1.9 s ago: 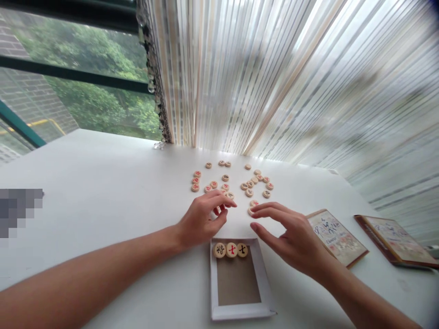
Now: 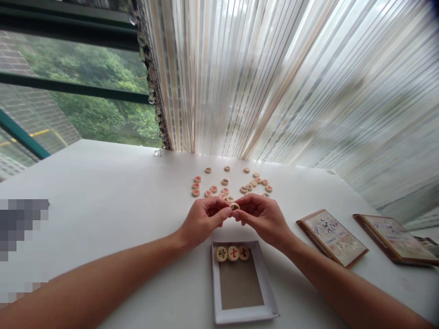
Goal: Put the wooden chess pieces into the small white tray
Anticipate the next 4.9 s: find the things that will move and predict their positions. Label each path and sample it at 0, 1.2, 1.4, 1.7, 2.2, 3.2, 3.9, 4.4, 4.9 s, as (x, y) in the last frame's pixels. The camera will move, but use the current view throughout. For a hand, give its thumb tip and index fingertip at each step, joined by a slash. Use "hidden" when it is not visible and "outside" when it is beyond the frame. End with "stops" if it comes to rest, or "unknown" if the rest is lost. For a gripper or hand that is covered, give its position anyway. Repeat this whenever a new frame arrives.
left hand: (235, 210)/(233, 214) (238, 214)/(238, 211) (237, 214)/(239, 212) (240, 215)/(240, 213) (238, 214)/(238, 212) (242, 219)/(238, 215) (245, 221)/(241, 216) (244, 212)/(240, 214) (241, 214)/(238, 214)
right hand: (230, 219)/(234, 208) (239, 212)/(238, 209) (239, 213)/(238, 208) (238, 215)/(239, 211) (242, 213)/(238, 208) (238, 216)/(238, 212) (239, 215)/(240, 213) (241, 211)/(238, 210) (242, 209)/(238, 210)

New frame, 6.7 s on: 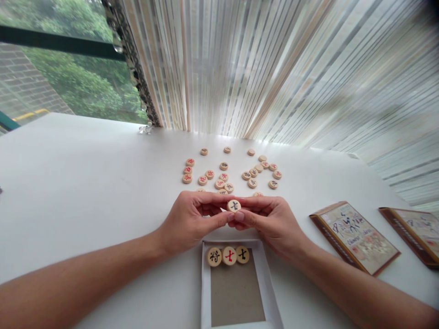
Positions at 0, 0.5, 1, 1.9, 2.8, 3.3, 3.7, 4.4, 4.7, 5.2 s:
round wooden chess piece with black 士 character: (234, 207) (237, 210) (237, 212) (237, 210) (237, 211) (237, 213) (240, 214) (236, 207) stops
left hand: (240, 221)/(243, 199) (235, 217)/(245, 202) (236, 219)/(245, 205) (236, 218)/(244, 202) (235, 218)/(247, 204) (236, 219)/(248, 206) (235, 220)/(249, 208) (234, 216)/(242, 200) (233, 214)/(236, 196) (236, 214)/(235, 200)
right hand: (234, 220)/(231, 201) (231, 228)/(235, 206) (236, 207)/(232, 213) (239, 205)/(235, 215) (236, 213)/(232, 212) (236, 213)/(235, 215) (231, 231)/(240, 217) (235, 214)/(237, 200) (238, 217)/(242, 202) (235, 218)/(235, 202)

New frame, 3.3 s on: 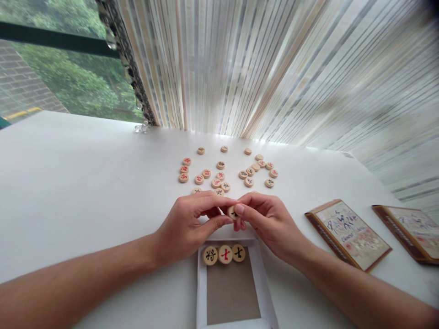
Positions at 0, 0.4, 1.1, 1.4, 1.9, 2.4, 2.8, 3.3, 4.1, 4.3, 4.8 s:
left hand: (232, 218)/(244, 204) (231, 219)/(245, 207) (230, 215)/(237, 199) (229, 213)/(232, 195) (232, 213)/(231, 199) (232, 215)/(228, 203) (233, 214)/(233, 205) (234, 224)/(239, 209) (232, 225)/(238, 214) (233, 224)/(240, 215) (234, 228)/(239, 211)
right hand: (231, 211)/(231, 214) (226, 229)/(236, 216) (231, 213)/(233, 199) (234, 216)/(238, 201) (231, 216)/(231, 201) (233, 216)/(236, 205) (231, 213)/(228, 208) (222, 227)/(230, 222) (219, 240)/(234, 225) (221, 228)/(235, 228) (229, 216)/(235, 228)

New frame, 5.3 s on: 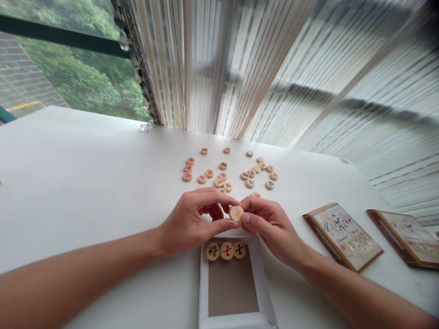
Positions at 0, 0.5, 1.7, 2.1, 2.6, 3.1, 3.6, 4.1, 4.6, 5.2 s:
round wooden chess piece with black 士 character: (236, 213) (232, 209) (245, 250) (242, 251) stops
left hand: (239, 226)/(241, 208) (232, 211)/(233, 210) (222, 208)/(235, 210) (221, 209)/(235, 211) (222, 209)/(235, 211) (221, 202)/(232, 205) (191, 153)/(192, 167) (178, 155)/(163, 166) (184, 161)/(167, 169) (186, 163)/(168, 171)
right hand: (237, 214)/(237, 223) (234, 215)/(228, 205) (251, 261)/(244, 252) (249, 260)/(241, 250) (247, 259)/(242, 252) (257, 231)/(254, 224) (253, 169)/(251, 171) (239, 164)/(238, 168) (249, 157)/(249, 163) (255, 161)/(257, 167)

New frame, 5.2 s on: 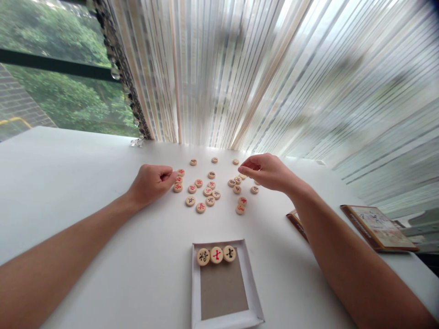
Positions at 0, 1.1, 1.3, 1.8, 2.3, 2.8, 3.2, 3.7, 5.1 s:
round wooden chess piece with black character: (211, 175) (211, 175) (211, 175) (211, 177) (211, 177) (217, 178) (220, 183) stops
left hand: (176, 175)/(159, 184) (179, 174)/(162, 185) (179, 174)/(162, 185) (181, 175)/(165, 187) stops
right hand: (239, 169)/(242, 174) (237, 177)/(239, 182) (232, 173)/(232, 176) (221, 184)/(208, 177) (221, 184)/(208, 177) (222, 184)/(212, 177) (220, 184)/(214, 184) (220, 185)/(214, 183) (232, 178)/(225, 171)

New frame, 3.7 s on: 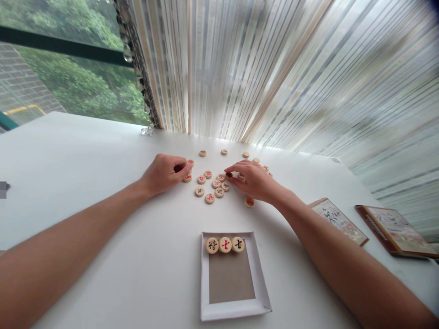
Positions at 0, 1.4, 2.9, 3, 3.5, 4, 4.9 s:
round wooden chess piece with red 相 character: (190, 164) (190, 164) (184, 156) (183, 154) (242, 207) (247, 221) (250, 228)
left hand: (191, 165)/(175, 176) (191, 166)/(175, 176) (185, 158)/(188, 149) (186, 157)/(189, 144) (241, 212)/(252, 182) (246, 224)/(248, 224) (251, 231)/(254, 232)
right hand: (229, 176)/(223, 174) (242, 169)/(235, 162) (247, 169)/(246, 170) (247, 169)/(244, 171) (247, 202)/(241, 222) (247, 227)/(245, 240) (242, 240)/(247, 232)

